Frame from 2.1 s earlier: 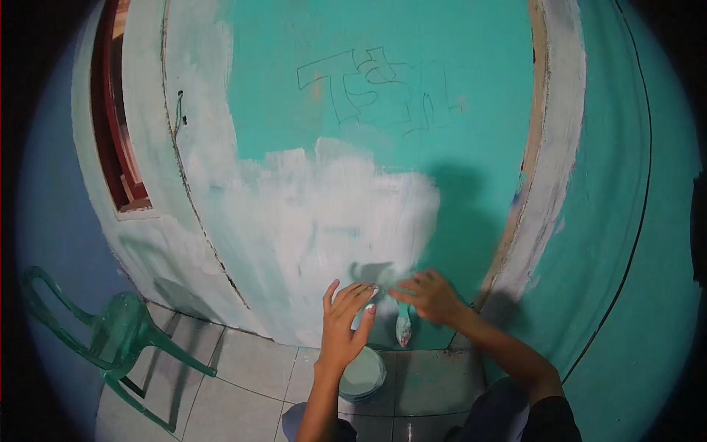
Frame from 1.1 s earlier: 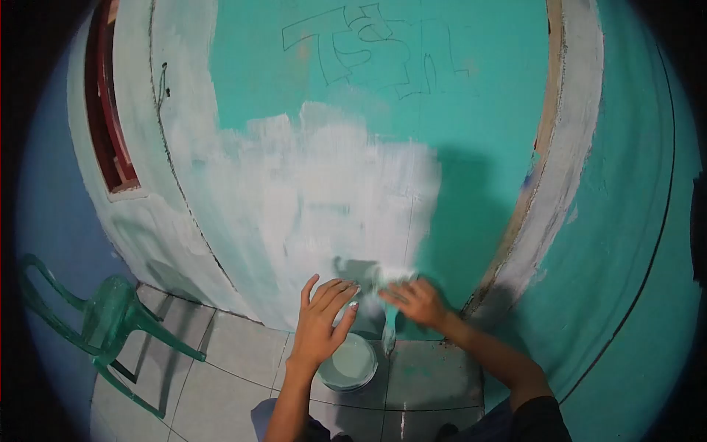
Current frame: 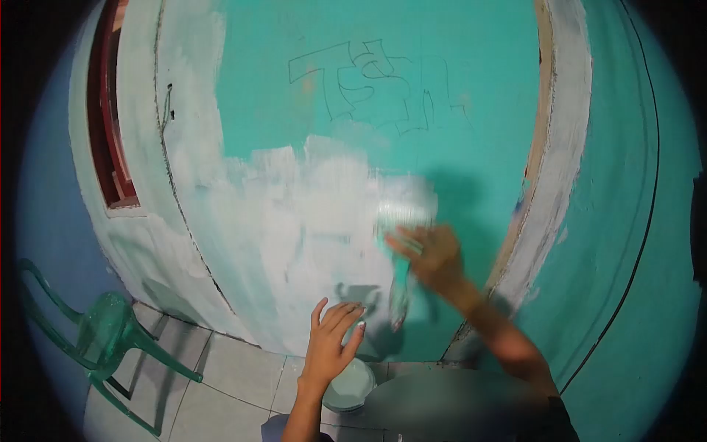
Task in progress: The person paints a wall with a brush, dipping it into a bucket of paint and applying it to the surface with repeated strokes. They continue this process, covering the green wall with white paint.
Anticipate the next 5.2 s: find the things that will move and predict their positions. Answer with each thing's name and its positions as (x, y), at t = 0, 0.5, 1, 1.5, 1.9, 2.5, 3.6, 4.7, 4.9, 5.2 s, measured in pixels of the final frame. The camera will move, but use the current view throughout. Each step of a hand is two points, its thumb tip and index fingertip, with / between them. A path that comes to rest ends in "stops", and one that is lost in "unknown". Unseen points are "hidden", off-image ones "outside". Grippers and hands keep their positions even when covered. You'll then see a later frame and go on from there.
teal-handled paintbrush: (401, 260) (400, 247) (414, 259) (394, 340) (387, 336) (384, 348) (389, 354) (377, 355) (391, 330) (387, 345)
left hand: (360, 325)/(362, 307) (356, 315)/(357, 295) (367, 316)/(370, 297) (392, 366)/(396, 349) (388, 378)/(387, 362) (355, 367)/(353, 345) (361, 359)/(359, 334) (349, 345)/(346, 323) (355, 351)/(353, 330) (360, 347)/(357, 328)
right hand: (416, 251)/(388, 242) (414, 236)/(387, 226) (419, 263)/(397, 248) (394, 330)/(378, 321) (395, 324)/(378, 321) (398, 332)/(380, 330) (400, 338)/(381, 339) (387, 352)/(370, 348) (400, 321)/(384, 316) (396, 333)/(381, 331)

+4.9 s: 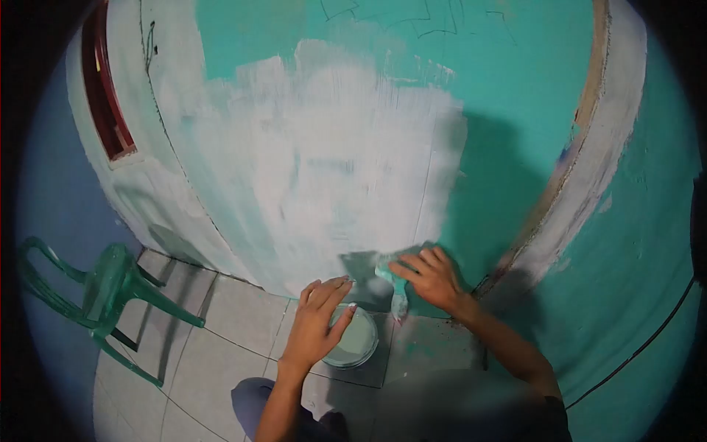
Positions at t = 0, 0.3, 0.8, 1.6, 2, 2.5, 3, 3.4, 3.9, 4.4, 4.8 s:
teal-handled paintbrush: (399, 283) (392, 298) (414, 272) (393, 293) (412, 129) (389, 327) (385, 345) (371, 363) (366, 355) (361, 351) (360, 349)
left hand: (351, 306)/(350, 281) (358, 301)/(357, 279) (360, 305)/(360, 284) (353, 304)/(352, 279) (342, 248)/(346, 220) (345, 305)/(342, 281) (334, 336)/(321, 314) (318, 344)/(309, 320) (327, 363)/(308, 343) (327, 362)/(322, 351) (327, 362)/(323, 351)
right hand: (410, 273)/(392, 266) (405, 286)/(388, 283) (423, 260)/(400, 255) (405, 280)/(385, 275) (445, 107)/(401, 84) (396, 315)/(381, 313) (387, 333)/(372, 336) (373, 356)/(361, 356) (366, 356)/(355, 354) (371, 356)/(351, 350) (373, 353)/(353, 353)

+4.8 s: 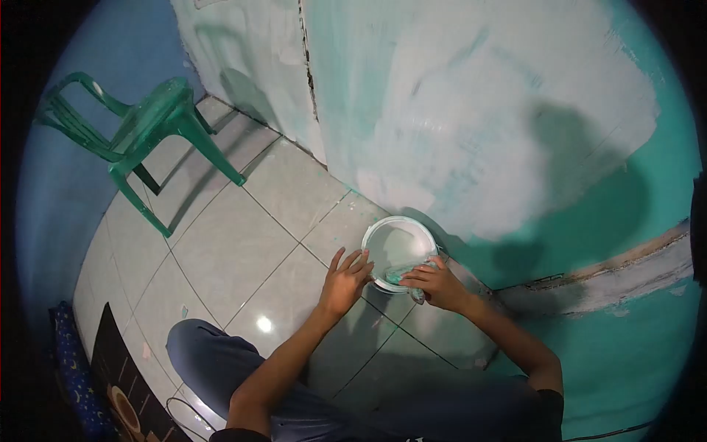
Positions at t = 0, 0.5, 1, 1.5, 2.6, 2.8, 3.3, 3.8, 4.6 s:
teal-handled paintbrush: (409, 278) (420, 284) (406, 272) (418, 291) (417, 294) (415, 297) (396, 300) (399, 298) (395, 289)
white paint bucket: (399, 254) (399, 254) (399, 254) (399, 254) (399, 254) (393, 257) (360, 264) (358, 256) (364, 243)
left hand: (368, 277)/(371, 262) (371, 276)/(371, 256) (370, 276)/(372, 255) (372, 276)/(372, 254) (378, 286)/(379, 274) (373, 288)/(372, 278) (345, 302)/(342, 286) (338, 288)/(339, 275) (346, 275)/(343, 265)
right hand: (418, 289)/(401, 280) (425, 295)/(416, 294) (416, 277)/(401, 272) (424, 304)/(415, 301) (417, 292)/(402, 284) (413, 295)/(397, 287) (394, 297)/(376, 293) (396, 295)/(376, 293) (393, 286)/(374, 278)

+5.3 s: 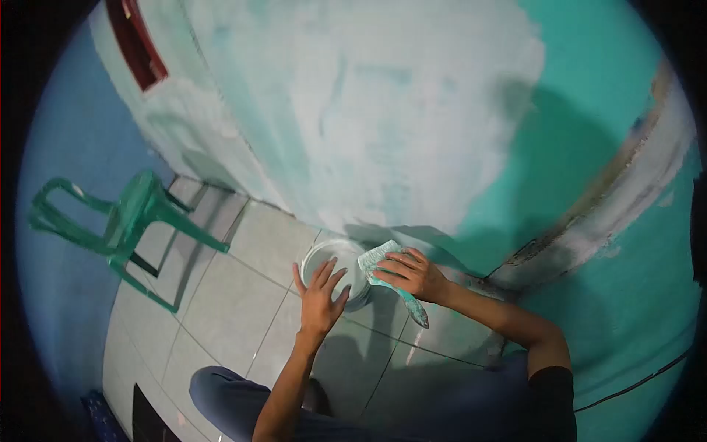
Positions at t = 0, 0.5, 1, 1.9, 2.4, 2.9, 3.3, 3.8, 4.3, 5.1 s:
teal-handled paintbrush: (394, 282) (521, 203) (560, 147) (600, 140) (603, 151) (634, 133) (594, 191) (545, 245) (530, 226) (628, 158)
left hand: (348, 289)/(346, 269) (426, 221)/(440, 180) (477, 219)/(491, 184) (477, 220)/(492, 190) (491, 242)/(532, 214) (496, 232)/(526, 206) (489, 224)/(515, 198) (493, 226)/(518, 202) (512, 279)/(540, 256) (491, 237)/(513, 221)
right hand: (390, 275)/(375, 271) (512, 184)/(508, 162) (565, 138)/(550, 104) (599, 134)/(588, 103) (594, 160)/(592, 132) (634, 124)/(624, 87) (599, 178)/(586, 153) (560, 222)/(549, 204) (540, 215)/(527, 193) (620, 146)/(613, 117)

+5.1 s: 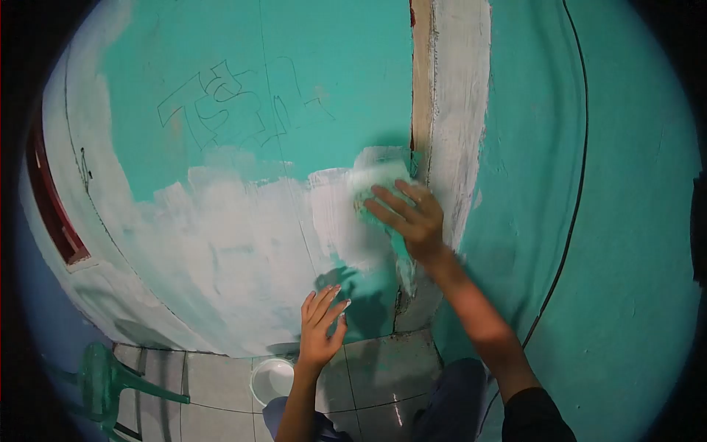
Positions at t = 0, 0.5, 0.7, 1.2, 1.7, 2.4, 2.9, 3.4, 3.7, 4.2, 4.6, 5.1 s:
teal-handled paintbrush: (393, 224) (400, 222) (393, 260) (352, 250) (332, 235) (330, 268) (361, 275) (353, 289) (372, 314) (385, 298) (383, 277) (391, 292)
left hand: (341, 316)/(347, 301) (336, 317)/(342, 303) (336, 316)/(342, 302) (324, 318)/(327, 304) (293, 317)/(293, 303) (299, 321)/(299, 306) (316, 331)/(318, 316) (327, 330)/(329, 314) (327, 326)/(330, 310) (336, 324)/(339, 308) stops
right hand: (386, 219)/(369, 210) (395, 210)/(377, 196) (392, 244)/(376, 236) (359, 242)/(337, 233) (334, 219)/(305, 211) (340, 249)/(314, 247) (365, 256)/(343, 250) (360, 282)/(338, 276) (375, 296)/(358, 297) (390, 281)/(373, 277) (384, 268)/(366, 263) (391, 276)/(373, 275)

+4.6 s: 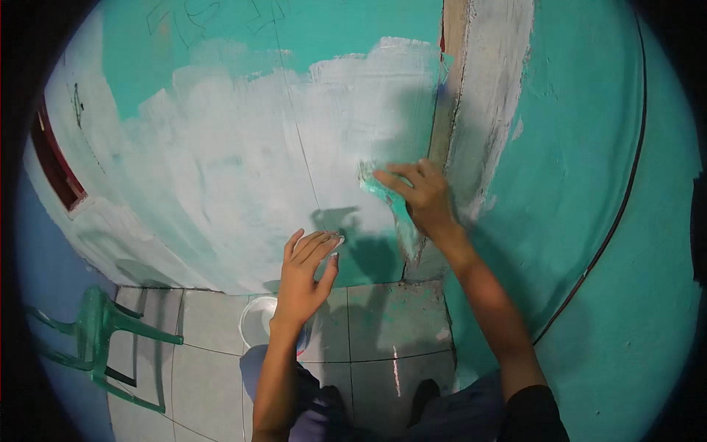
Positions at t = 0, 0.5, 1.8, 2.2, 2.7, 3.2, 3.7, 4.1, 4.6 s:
teal-handled paintbrush: (395, 204) (404, 227) (352, 225) (318, 233) (326, 209) (389, 126) (381, 286) (361, 219) (323, 147)
left hand: (334, 257)/(338, 238) (332, 258)/(337, 237) (289, 239)/(282, 214) (308, 256)/(299, 217) (327, 270)/(329, 253) (349, 266)/(339, 251) (330, 270)/(327, 245) (317, 255)/(312, 230) (303, 241)/(296, 215)
right hand: (397, 195)/(376, 185) (406, 207)/(384, 203) (362, 211)/(335, 203) (328, 207)/(306, 202) (341, 192)/(315, 176) (378, 115)/(370, 99) (390, 277)/(370, 273) (361, 214)/(340, 207) (334, 131)/(297, 117)

